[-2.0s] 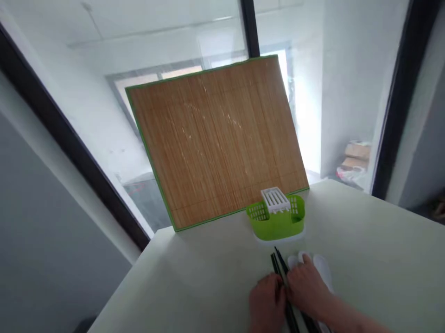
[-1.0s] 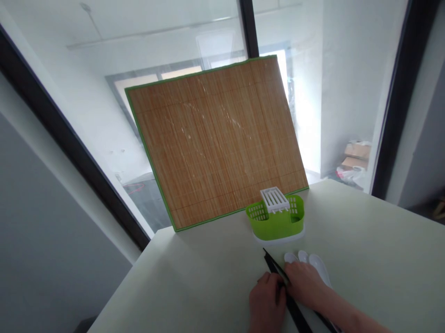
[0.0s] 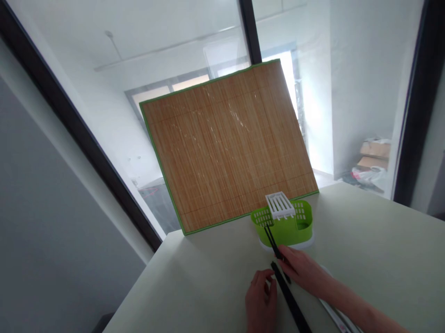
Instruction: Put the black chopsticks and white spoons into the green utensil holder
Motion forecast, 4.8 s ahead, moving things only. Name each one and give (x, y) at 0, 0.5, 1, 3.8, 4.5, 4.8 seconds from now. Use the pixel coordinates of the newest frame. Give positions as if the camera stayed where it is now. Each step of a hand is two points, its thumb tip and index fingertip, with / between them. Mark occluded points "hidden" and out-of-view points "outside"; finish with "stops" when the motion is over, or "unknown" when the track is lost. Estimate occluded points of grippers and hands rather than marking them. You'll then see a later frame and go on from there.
pair of black chopsticks: (277, 253) (284, 255) (274, 235) (268, 211) stops
pair of black chopsticks: (291, 300) (291, 300) (291, 300) (286, 292) (291, 258) (287, 258)
left hand: (272, 282)/(276, 275) (282, 249)/(281, 242) (268, 226)/(267, 222) (275, 260)/(275, 258) (274, 260)/(274, 258) (280, 254)/(275, 245)
right hand: (281, 259)/(279, 260) (284, 261)/(278, 260) (289, 260)/(284, 260) (292, 293)/(290, 297) (289, 261)/(294, 269) (287, 266)/(289, 271)

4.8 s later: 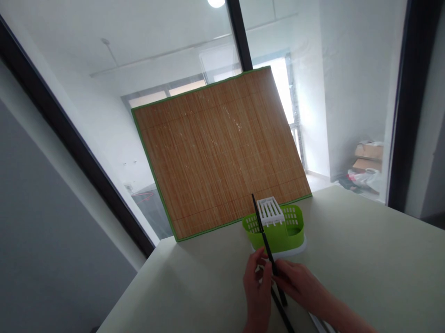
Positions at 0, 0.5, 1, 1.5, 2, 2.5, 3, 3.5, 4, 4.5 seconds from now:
pair of black chopsticks: (274, 267) (273, 267) (220, 209) (251, 212) (255, 215) stops
pair of black chopsticks: (282, 311) (282, 311) (282, 311) (282, 311) (282, 311) (282, 311) (273, 296) (265, 280) (268, 285) (267, 290)
left hand: (268, 262)/(265, 253) (272, 259)/(274, 257) (212, 204)/(211, 200) (248, 201)/(246, 203) (254, 207)/(254, 210) (248, 204)/(247, 204) (249, 263)/(250, 265) (264, 266)/(266, 272) (271, 272)/(270, 275) (275, 288)/(278, 287)
right hand: (275, 275)/(277, 280) (277, 281)/(275, 279) (280, 290)/(279, 286) (284, 300)/(279, 306) (284, 301)/(278, 306) unknown

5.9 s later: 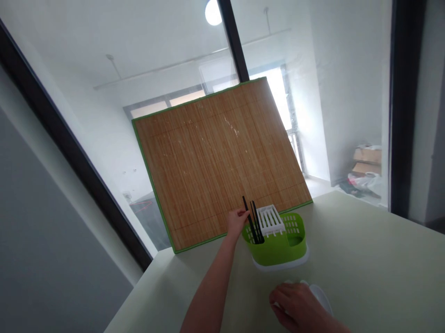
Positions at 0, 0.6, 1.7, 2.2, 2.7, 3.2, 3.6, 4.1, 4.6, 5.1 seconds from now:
white spoon: hidden hidden (299, 308) (285, 288) (275, 281) (241, 211) (250, 226) (251, 231) stops
white spoon: (307, 297) (307, 297) (307, 297) (307, 297) (307, 297) (307, 297) (307, 297) (307, 297) (317, 319) (301, 305)
left hand: (250, 210)/(248, 212) (254, 218)/(253, 220) (259, 276)/(263, 269) (272, 282)/(271, 271) (268, 271)/(271, 269) (235, 202)/(235, 201) (245, 219)/(245, 216) (246, 221)/(242, 218) (253, 275)/(253, 269) (265, 280)/(268, 276)
right hand: (278, 306)/(276, 310) (279, 305)/(278, 310) (294, 287)/(296, 293) (286, 271)/(285, 274) (282, 281)/(281, 277) (284, 279)/(284, 283) (284, 280)/(283, 284) (290, 278)/(287, 282) (313, 302)/(301, 291) (291, 274)/(292, 280)

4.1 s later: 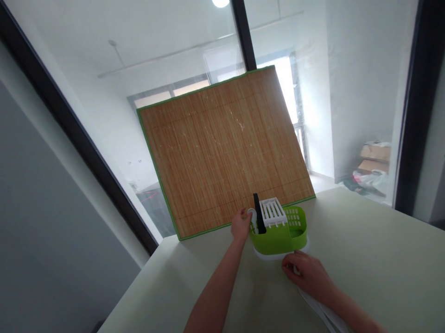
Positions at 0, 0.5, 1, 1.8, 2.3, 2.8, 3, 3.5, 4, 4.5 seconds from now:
white spoon: (315, 307) (315, 302) (301, 288) (286, 286) (243, 212) (253, 220) stops
white spoon: (332, 318) (332, 318) (332, 318) (332, 318) (332, 318) (332, 318) (332, 318) (332, 318) (311, 293) (285, 284)
left hand: (249, 212)/(245, 210) (253, 262)/(254, 257) (265, 267)/(268, 264) (279, 276)/(280, 281) (236, 210)/(236, 213) (248, 217)/(248, 220) (248, 218)/(248, 222) (275, 254)/(274, 263) (300, 285)/(300, 289) (277, 272)/(278, 275)
right hand: (289, 267)/(286, 270) (310, 289)/(299, 279) (291, 263)/(291, 268) (289, 271)/(280, 262) (291, 267)/(285, 264) (295, 260)/(291, 260) (298, 262)/(294, 262) (309, 281)/(312, 279) (300, 269)/(299, 272) (288, 274)/(282, 267)

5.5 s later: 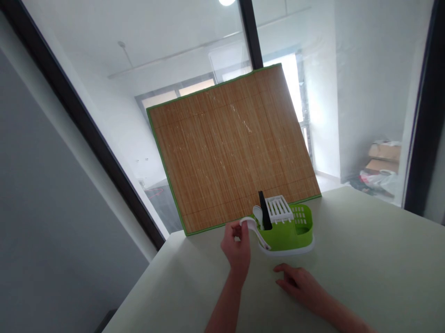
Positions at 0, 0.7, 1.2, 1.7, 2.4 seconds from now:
white spoon: (255, 230) (259, 217) stops
left hand: (244, 224)/(243, 227) (254, 211)/(253, 214) (257, 215)/(253, 218) (271, 264)/(267, 274) (310, 327)/outside
right hand: (279, 281)/(275, 275) (280, 286)/(278, 290) (280, 287)/(279, 293) (282, 289)/(280, 294) (287, 239)/(294, 222)

